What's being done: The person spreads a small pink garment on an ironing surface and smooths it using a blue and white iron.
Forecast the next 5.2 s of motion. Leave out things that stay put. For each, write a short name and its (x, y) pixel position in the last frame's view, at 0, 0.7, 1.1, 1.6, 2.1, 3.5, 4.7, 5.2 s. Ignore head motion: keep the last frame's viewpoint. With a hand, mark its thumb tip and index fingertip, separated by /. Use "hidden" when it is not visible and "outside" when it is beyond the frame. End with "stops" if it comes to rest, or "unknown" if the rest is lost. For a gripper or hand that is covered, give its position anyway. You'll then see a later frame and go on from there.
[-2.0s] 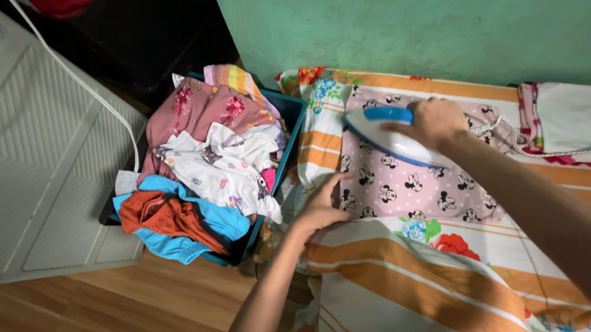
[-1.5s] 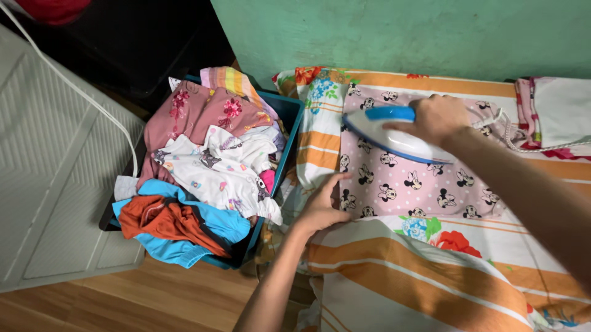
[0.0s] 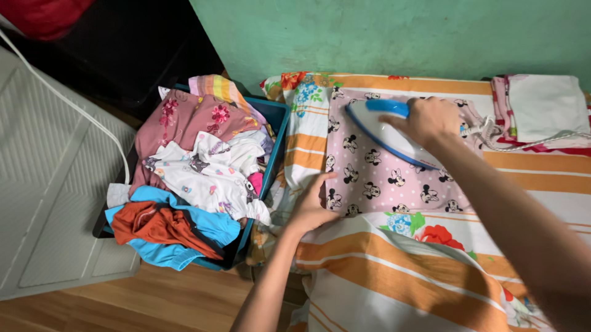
blue and white iron: (395, 132) (394, 136) (403, 135) (405, 112) (379, 110) (379, 114) (382, 144) (391, 153)
left hand: (340, 215)/(335, 175) (344, 88)/(342, 76) (363, 77)/(363, 74) (342, 102)/(321, 92) (337, 158)/(340, 138) (336, 190)/(323, 190) (330, 191)/(318, 187) (329, 192)/(319, 187)
right hand: (380, 122)/(411, 116) (380, 132)/(409, 126) (388, 127)/(420, 126) (386, 102)/(417, 102) (367, 101)/(398, 100) (362, 104)/(392, 100) (367, 138)/(399, 132) (380, 154)/(403, 141)

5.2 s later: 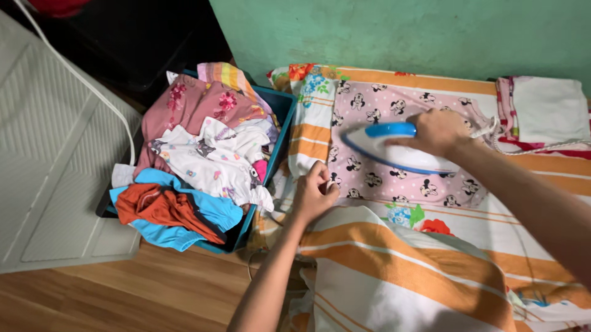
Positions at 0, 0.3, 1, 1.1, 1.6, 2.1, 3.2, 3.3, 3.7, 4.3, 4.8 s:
blue and white iron: (397, 148) (395, 159) (403, 183) (404, 183) (393, 175) (433, 190) (442, 192) (442, 186) (463, 186) (482, 208) (488, 200)
left hand: (335, 184)/(325, 178) (334, 188)/(336, 177) (339, 199)/(338, 172) (338, 200)/(336, 173) (338, 196)/(327, 185) (339, 197)/(330, 189) (338, 201)/(332, 178) (338, 202)/(331, 178) (340, 203)/(345, 181) (341, 204)/(348, 188) (340, 204)/(350, 186)
right hand: (386, 148)/(410, 137) (385, 159)/(411, 147) (399, 191)/(418, 169) (399, 191)/(418, 168) (383, 181)/(411, 166) (434, 200)/(449, 174) (439, 194)/(454, 171) (437, 189)/(455, 159) (451, 184)/(470, 144) (479, 213)/(505, 194) (479, 201)/(523, 201)

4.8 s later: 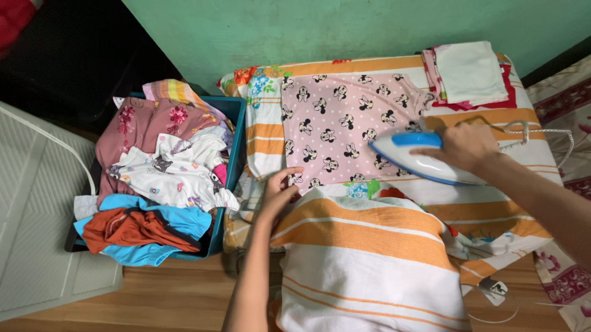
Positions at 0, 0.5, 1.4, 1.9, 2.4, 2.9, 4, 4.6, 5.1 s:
blue and white iron: (425, 156) (425, 148) (428, 138) (437, 143) (439, 134) (405, 132) (399, 132) (395, 120) (426, 134)
left hand: (297, 188)/(303, 170) (296, 189)/(301, 171) (297, 190)/(302, 171) (298, 190)/(303, 171) (297, 190)/(302, 171) (298, 190)/(304, 171) (298, 190)/(300, 171) (297, 191)/(300, 171) (290, 154)/(288, 154)
right hand: (416, 159)/(454, 150) (415, 150)/(452, 144) (415, 130)/(445, 129) (424, 137)/(459, 136) (432, 125)/(461, 130) (399, 123)/(423, 124) (398, 122)/(412, 115) (392, 112)/(411, 109) (419, 121)/(429, 122)

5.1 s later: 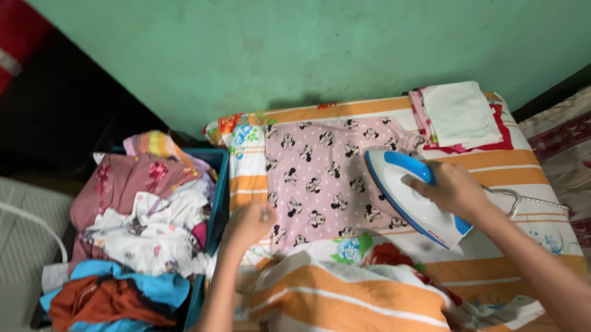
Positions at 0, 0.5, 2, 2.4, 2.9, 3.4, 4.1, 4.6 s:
blue and white iron: (416, 195) (410, 186) (401, 160) (400, 155) (398, 155) (409, 162) (407, 152) (366, 152)
left hand: (275, 215)/(273, 214) (379, 109)/(382, 99) (280, 138)/(259, 120) (272, 125)/(264, 124) (268, 126)/(263, 124) (268, 126)/(263, 125) (273, 130)/(260, 121) (276, 193)/(253, 164)
right hand: (407, 183)/(419, 182) (404, 175)/(424, 166) (396, 142)/(418, 143) (391, 141)/(414, 142) (389, 140)/(412, 143) (403, 146)/(424, 148) (398, 138)/(420, 143) (357, 136)/(382, 142)

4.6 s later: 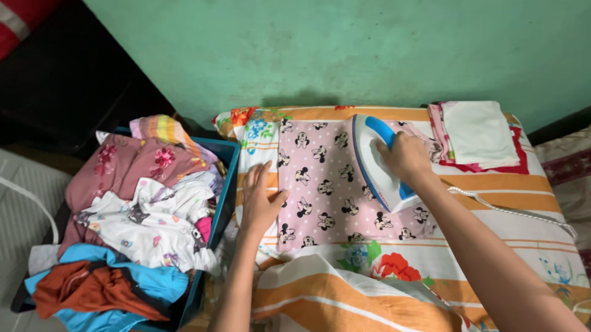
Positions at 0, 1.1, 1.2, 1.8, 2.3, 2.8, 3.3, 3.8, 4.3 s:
blue and white iron: (382, 160) (358, 152) (358, 151) (338, 157) (327, 151) (318, 153) (323, 164) (321, 159) (327, 162)
left hand: (288, 193)/(268, 162) (293, 224)/(279, 192) (297, 225)/(284, 191) (293, 238)/(291, 203) (292, 238)/(292, 207) (290, 238)/(291, 209) (290, 237)/(291, 214) (290, 240)/(295, 220) (293, 240)/(298, 224)
right hand: (375, 143)/(399, 152) (349, 139)/(370, 139) (347, 135)/(368, 138) (331, 143)/(344, 136) (319, 140)/(336, 134) (309, 142)/(328, 136) (314, 157)/(324, 142) (313, 151)/(331, 141) (318, 157)/(341, 148)

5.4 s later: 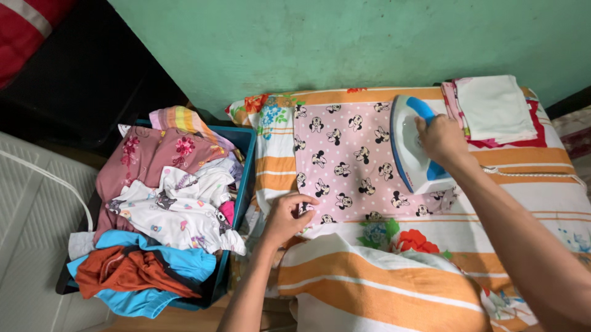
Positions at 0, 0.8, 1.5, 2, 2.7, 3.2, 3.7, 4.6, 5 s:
blue and white iron: (418, 145) (425, 138) (394, 147) (395, 134) (386, 136) (374, 143) (358, 147) (336, 152) (338, 154)
right hand: (418, 117)/(434, 131) (424, 111)/(441, 125) (390, 123)/(407, 137) (394, 108)/(410, 120) (380, 112)/(399, 120) (366, 120)/(386, 131) (349, 124)/(369, 130) (328, 132)/(346, 133) (326, 135)/(345, 139)

